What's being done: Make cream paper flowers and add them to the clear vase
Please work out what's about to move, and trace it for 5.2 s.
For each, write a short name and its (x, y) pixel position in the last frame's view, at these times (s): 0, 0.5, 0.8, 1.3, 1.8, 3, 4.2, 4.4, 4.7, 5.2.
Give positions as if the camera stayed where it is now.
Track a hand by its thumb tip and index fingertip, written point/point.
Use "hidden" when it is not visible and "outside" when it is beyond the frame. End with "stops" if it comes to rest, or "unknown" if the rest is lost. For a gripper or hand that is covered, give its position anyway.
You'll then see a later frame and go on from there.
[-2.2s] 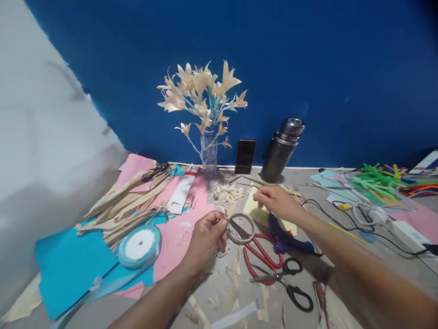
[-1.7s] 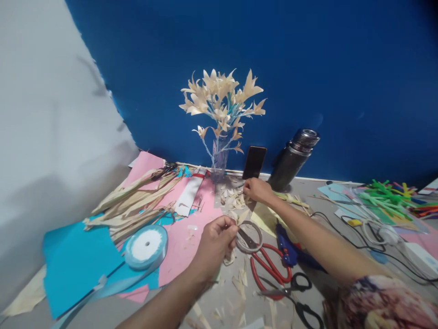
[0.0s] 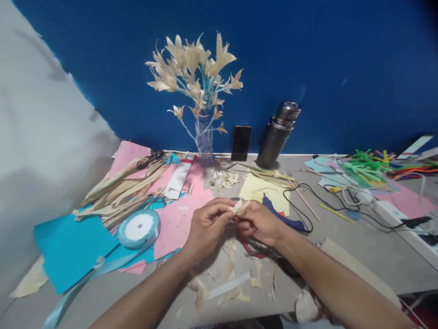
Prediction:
small cream paper flower: (235, 208) (236, 208) (228, 201) (226, 200) (227, 202) (230, 204) (230, 208) (232, 209) stops
cream paper petal: (241, 207) (242, 205) (244, 198) (240, 201) (237, 207) (241, 214) (234, 216) (235, 218) (236, 216) (236, 214)
left hand: (234, 213)/(236, 217) (235, 212)/(234, 218) (231, 208)/(224, 212) (231, 207)/(223, 210) (230, 205)/(225, 209) (235, 212)/(231, 215) stops
right hand: (233, 216)/(236, 216) (240, 209)/(240, 207) (245, 198)/(249, 201) (241, 204)/(243, 206) (239, 213)/(237, 208) (239, 211)/(237, 213) (239, 213)/(238, 213) (239, 215)/(236, 215) (240, 215)/(238, 215) (242, 211)/(240, 215)

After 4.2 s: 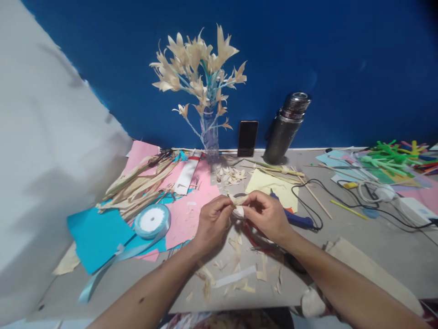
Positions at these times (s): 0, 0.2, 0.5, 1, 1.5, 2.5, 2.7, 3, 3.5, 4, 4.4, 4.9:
small cream paper flower: (235, 203) (237, 203) (237, 204) (238, 201) (235, 198) (256, 167) (253, 170) (258, 163) (267, 172) stops
blue hot glue gun: (290, 215) (290, 215) (290, 215) (290, 215) (290, 215) (287, 211) (291, 209) (335, 185) (327, 193) (321, 193) (316, 195) (314, 198)
left hand: (232, 206)/(237, 213) (234, 206)/(239, 212) (235, 207)/(236, 216) (240, 207)/(236, 212) (240, 206)/(235, 211) (257, 170)/(255, 172) (258, 166)/(256, 167) (263, 166)/(256, 168) (270, 179)/(261, 183) (269, 180)/(261, 185) (267, 181)/(258, 184) (267, 181)/(258, 183)
right hand: (244, 208)/(243, 208) (244, 210)/(241, 210) (245, 210)/(243, 210) (247, 206)/(244, 210) (245, 205)/(245, 208) (288, 221)/(286, 212) (293, 217)/(289, 210) (323, 196)/(309, 192) (315, 205)/(294, 200) (309, 205)/(293, 198) (306, 208)/(295, 202) (301, 210)/(299, 209)

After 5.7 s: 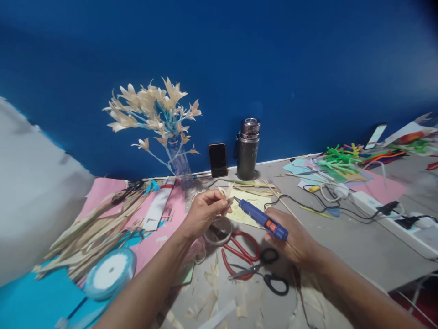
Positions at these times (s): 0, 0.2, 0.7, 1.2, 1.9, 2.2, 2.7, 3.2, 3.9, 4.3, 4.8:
small cream paper flower: (228, 195) (228, 194) (227, 193) (228, 193) (224, 190) (226, 191) (233, 195) (240, 198) (245, 205) stops
blue hot glue gun: (264, 220) (267, 219) (262, 220) (263, 221) (260, 219) (257, 228) (256, 238) stops
left hand: (230, 203)/(224, 206) (231, 202)/(224, 205) (230, 202)/(223, 206) (231, 203)/(223, 207) (228, 199)/(220, 203) (230, 198)/(227, 203) (237, 205)/(234, 207) (244, 208)/(241, 213) (249, 213)/(245, 216) (248, 214)/(245, 219) (250, 214)/(246, 221)
right hand: (263, 232)/(269, 232) (263, 233)/(268, 231) (261, 232)/(267, 232) (261, 232)/(267, 232) (266, 227)/(266, 226) (266, 233)/(262, 227) (247, 208)/(238, 209) (257, 192)/(258, 195) (252, 199)/(252, 203) stops

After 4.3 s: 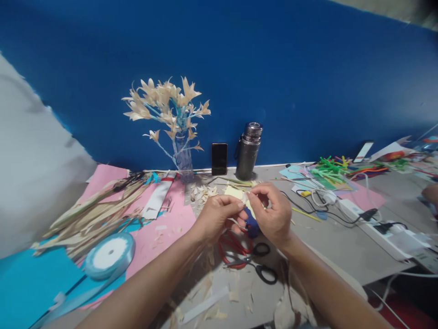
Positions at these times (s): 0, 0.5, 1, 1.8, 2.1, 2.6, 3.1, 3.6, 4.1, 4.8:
small cream paper flower: (245, 198) (246, 199) (245, 200) (237, 205) (235, 205) (239, 206) (239, 204) (239, 205) (236, 201) (209, 213)
left hand: (248, 206)/(244, 210) (250, 204)/(245, 212) (247, 203)/(245, 211) (245, 202)/(237, 209) (244, 203)/(238, 209) (242, 206)/(237, 211) (241, 205)/(236, 211) (241, 205)/(237, 212) (236, 203)/(232, 205) (215, 215)/(208, 218)
right hand: (252, 194)/(251, 198) (252, 195)/(251, 199) (250, 199)/(247, 199) (247, 203)/(246, 206) (243, 207)/(243, 209) (242, 208)/(244, 212) (242, 208)/(243, 210) (241, 207)/(243, 206) (242, 204)/(242, 203) (238, 210)/(237, 211)

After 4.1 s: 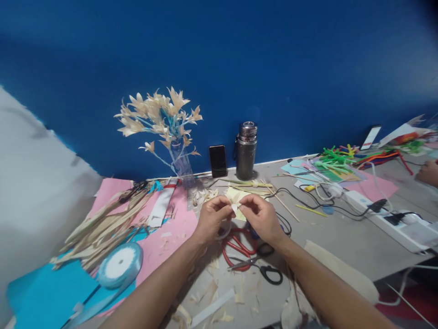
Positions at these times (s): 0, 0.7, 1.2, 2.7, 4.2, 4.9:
small cream paper flower: (235, 205) (209, 219) (205, 216) (191, 201) (227, 185) (225, 177)
blue hot glue gun: (255, 232) (255, 232) (255, 232) (255, 232) (257, 224) (282, 189)
left hand: (235, 207)/(232, 209) (214, 221)/(208, 224) (210, 220)/(204, 221) (193, 208)/(191, 210) (228, 188)/(223, 190) (230, 183)/(225, 185)
right hand: (242, 207)/(241, 206) (238, 213)/(238, 214) (239, 213)/(239, 215) (215, 198)/(218, 201) (266, 234)/(264, 227) (280, 195)/(270, 202)

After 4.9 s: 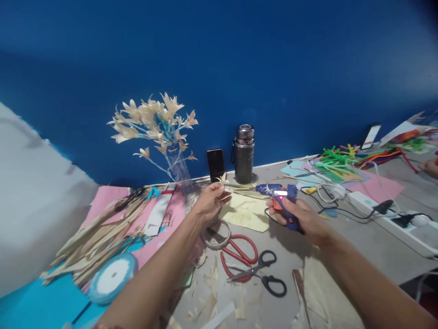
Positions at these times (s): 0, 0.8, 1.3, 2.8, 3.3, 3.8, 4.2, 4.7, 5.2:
small cream paper flower: (222, 181) (219, 188) (219, 188) (217, 187) (216, 187) (219, 187) (224, 190) stops
blue hot glue gun: (281, 193) (260, 203) (259, 204) (261, 204) (259, 219) (268, 211) (265, 215) stops
left hand: (228, 187)/(222, 189) (222, 193)/(217, 195) (222, 194)/(217, 196) (220, 193)/(216, 194) (220, 195)/(217, 194) (222, 194)/(218, 194) stops
right hand: (280, 199)/(269, 206) (259, 210)/(257, 223) (259, 213)/(259, 225) (260, 213)/(263, 223) (260, 228)/(264, 225) (262, 225)/(263, 223) (260, 228)/(263, 230) stops

